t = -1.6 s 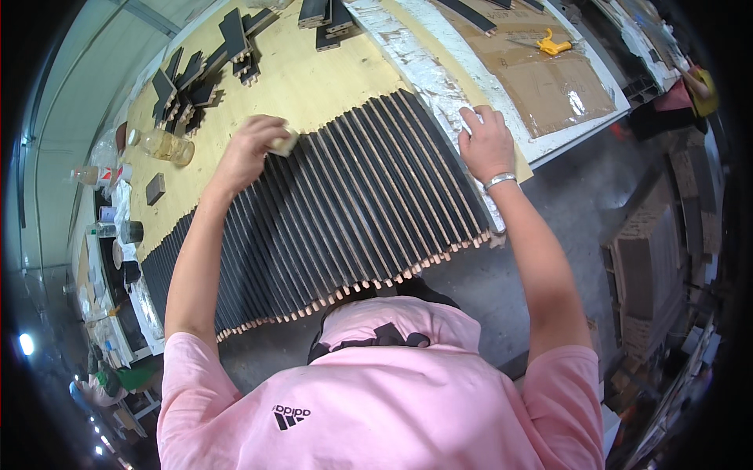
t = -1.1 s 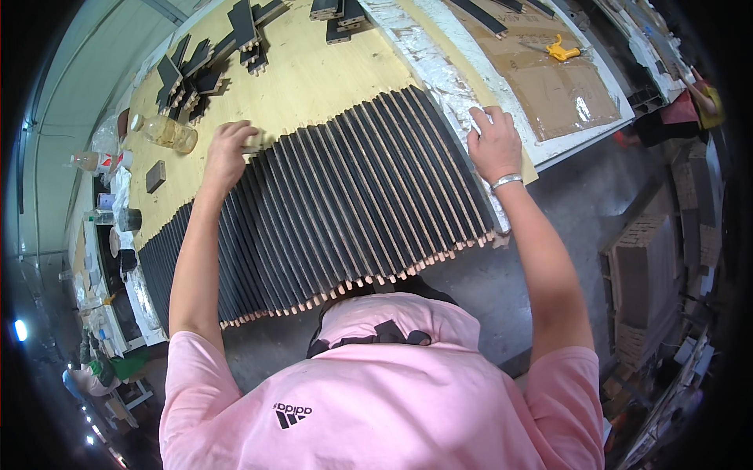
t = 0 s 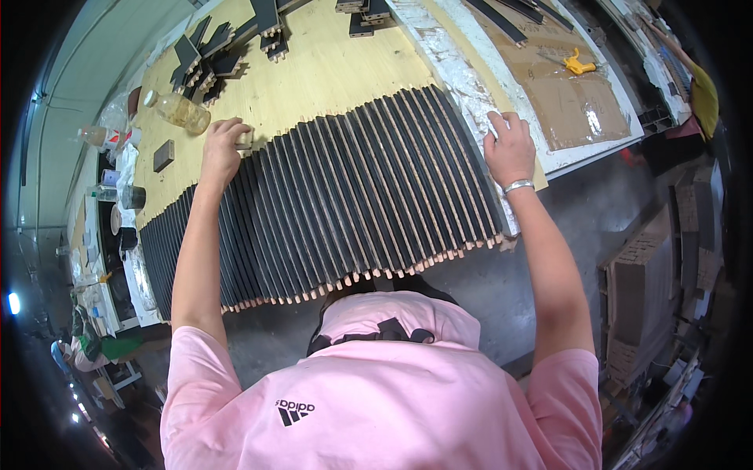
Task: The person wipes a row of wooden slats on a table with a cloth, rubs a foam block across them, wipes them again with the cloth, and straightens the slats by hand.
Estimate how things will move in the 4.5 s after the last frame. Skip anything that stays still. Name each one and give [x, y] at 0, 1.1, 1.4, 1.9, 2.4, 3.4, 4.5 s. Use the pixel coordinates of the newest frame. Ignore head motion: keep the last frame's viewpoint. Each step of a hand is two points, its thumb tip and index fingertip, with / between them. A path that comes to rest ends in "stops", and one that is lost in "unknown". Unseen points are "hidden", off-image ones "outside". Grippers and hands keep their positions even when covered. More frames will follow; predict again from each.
yellow foam block: [244, 139] [225, 179] [232, 191] [244, 172] [229, 148] [325, 310] [149, 302]
left hand: [234, 144]/[250, 127] [217, 191]/[231, 171] [220, 203]/[234, 185] [227, 181]/[241, 167] [223, 155]/[236, 141] [332, 316]/[326, 295] [151, 303]/[146, 305]
right hand: [492, 136]/[491, 117] [490, 132]/[490, 115] [493, 133]/[492, 114] [494, 134]/[493, 115] [494, 133]/[493, 115] [498, 131]/[496, 110] [552, 152]/[560, 140]

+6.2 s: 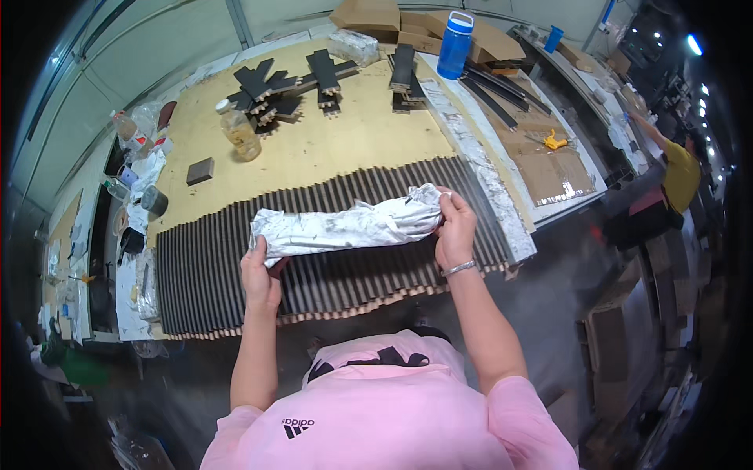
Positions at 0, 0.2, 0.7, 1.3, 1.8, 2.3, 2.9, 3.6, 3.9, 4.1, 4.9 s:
stained white cloth: [347, 227] [360, 218] [358, 249] [377, 251] [393, 262] [397, 260] [400, 263] [385, 258] [395, 257] [400, 258] [390, 214]
left hand: [265, 238]/[275, 232] [315, 240]/[314, 222] [343, 265]/[350, 250] [377, 274]/[377, 265] [388, 230]/[392, 209] [407, 238]/[404, 233] [441, 200]/[429, 193] [404, 261]/[412, 254] [410, 217]/[405, 205] [416, 201]/[406, 197] [378, 245]/[372, 244]
right hand: [438, 197]/[430, 191] [468, 190]/[469, 174] [434, 220]/[428, 216] [472, 225]/[472, 218] [459, 253]/[457, 237] [466, 238]/[471, 235] [458, 252]/[463, 253] [476, 198]/[470, 188] [478, 201]/[469, 193] [480, 202]/[471, 195] [509, 198]/[503, 196]

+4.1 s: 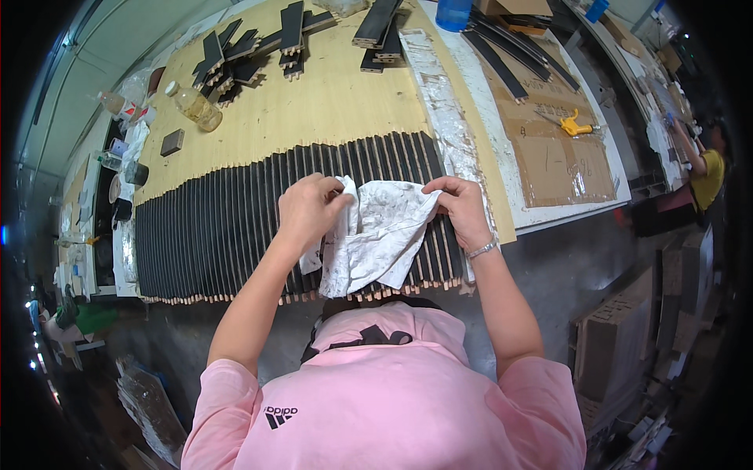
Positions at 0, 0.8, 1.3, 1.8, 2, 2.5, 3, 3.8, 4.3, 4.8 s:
stained white cloth: [372, 233] [367, 189] [359, 215] [384, 250] [384, 250] [410, 251] [404, 186] [385, 160] [381, 127] [425, 242]
left hand: [345, 196]/[336, 189] [279, 252]/[273, 250] [303, 303]/[302, 294] [367, 283]/[359, 191] [362, 258]/[360, 216] [396, 268]/[433, 258] [385, 186]/[403, 178] [370, 161]/[381, 154] [385, 137]/[394, 120] [422, 262]/[445, 249]
right hand: [437, 201]/[425, 191] [467, 208]/[457, 204] [397, 236]/[392, 226] [415, 207]/[402, 200] [421, 203]/[409, 191] [432, 176]/[426, 150] stops

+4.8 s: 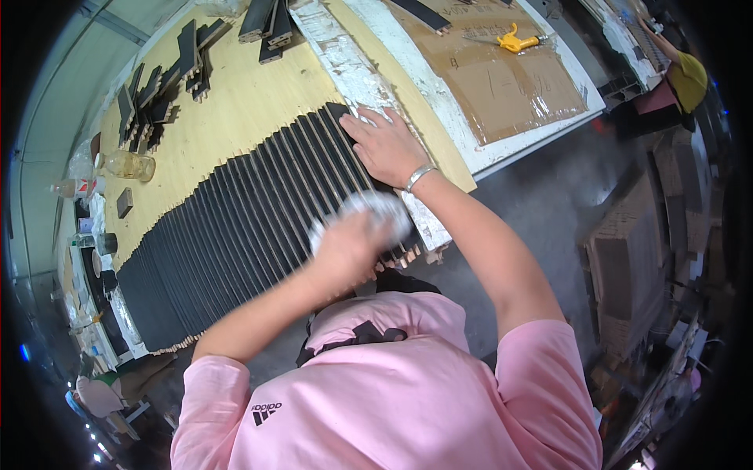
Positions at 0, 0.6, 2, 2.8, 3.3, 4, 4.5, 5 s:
stained white cloth: [365, 223] [200, 188] [179, 195] [175, 234] [180, 246] [201, 241] stops
left hand: [369, 246]/[389, 225] [217, 207]/[216, 184] [191, 201]/[181, 181] [185, 239]/[180, 219] [186, 254]/[182, 237] [211, 256]/[202, 239] stops
right hand: [357, 146]/[345, 119] [360, 144]/[348, 119] [367, 144]/[353, 117] [366, 143]/[350, 117] [371, 142]/[356, 116] [303, 119]/[299, 118] [298, 98]/[299, 99] [361, 64]/[362, 50]

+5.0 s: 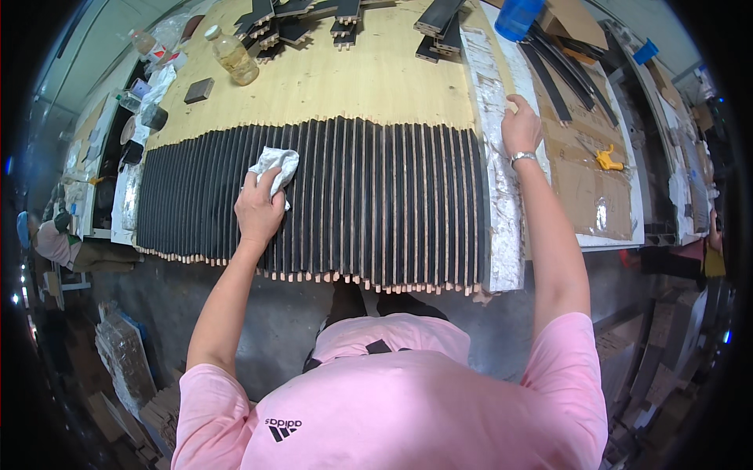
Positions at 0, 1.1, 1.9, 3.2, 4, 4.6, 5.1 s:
stained white cloth: [274, 172] [302, 199] [350, 291] [313, 244] [262, 147] [381, 157] [252, 184]
left hand: [274, 192]/[275, 172] [278, 208]/[293, 188] [334, 312]/[355, 302] [275, 246]/[291, 231] [258, 173]/[269, 147] [338, 159]/[358, 143] [237, 177]/[230, 160]
right hand: [499, 112]/[504, 101] [453, 153]/[461, 128] unknown

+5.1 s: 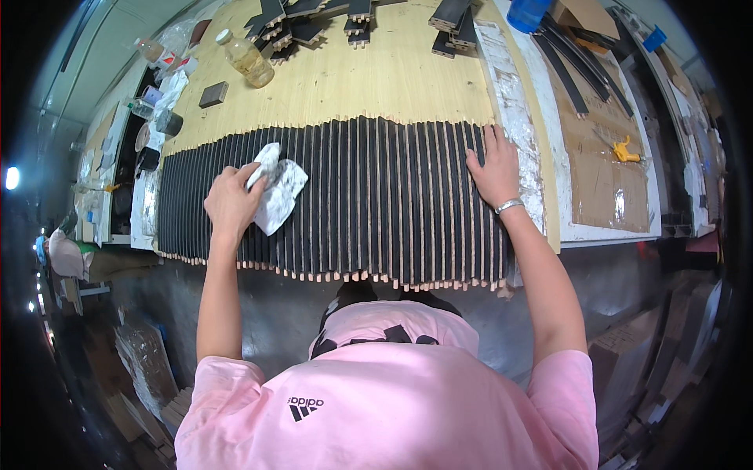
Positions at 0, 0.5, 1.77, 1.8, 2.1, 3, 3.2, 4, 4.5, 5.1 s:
row of black wooden slats: [332, 200] [332, 200] [344, 204] [344, 203] [348, 205] [350, 204] stops
left hand: [259, 181]/[251, 164] [336, 98]/[346, 91] [374, 115]/[390, 122] [374, 115]/[391, 121] [379, 95]/[395, 114] [393, 105]/[409, 112] [394, 108]/[411, 117] [394, 108]/[410, 115] [397, 110]/[413, 115] [418, 106]/[432, 114]
right hand: [468, 152]/[488, 127] [425, 258]/[428, 251] [374, 269]/[381, 262] [374, 269]/[382, 261] [385, 274]/[387, 269] [427, 282]/[426, 270] [444, 286]/[444, 267] [447, 283]/[443, 261] [445, 284]/[443, 261] [472, 281]/[471, 265]

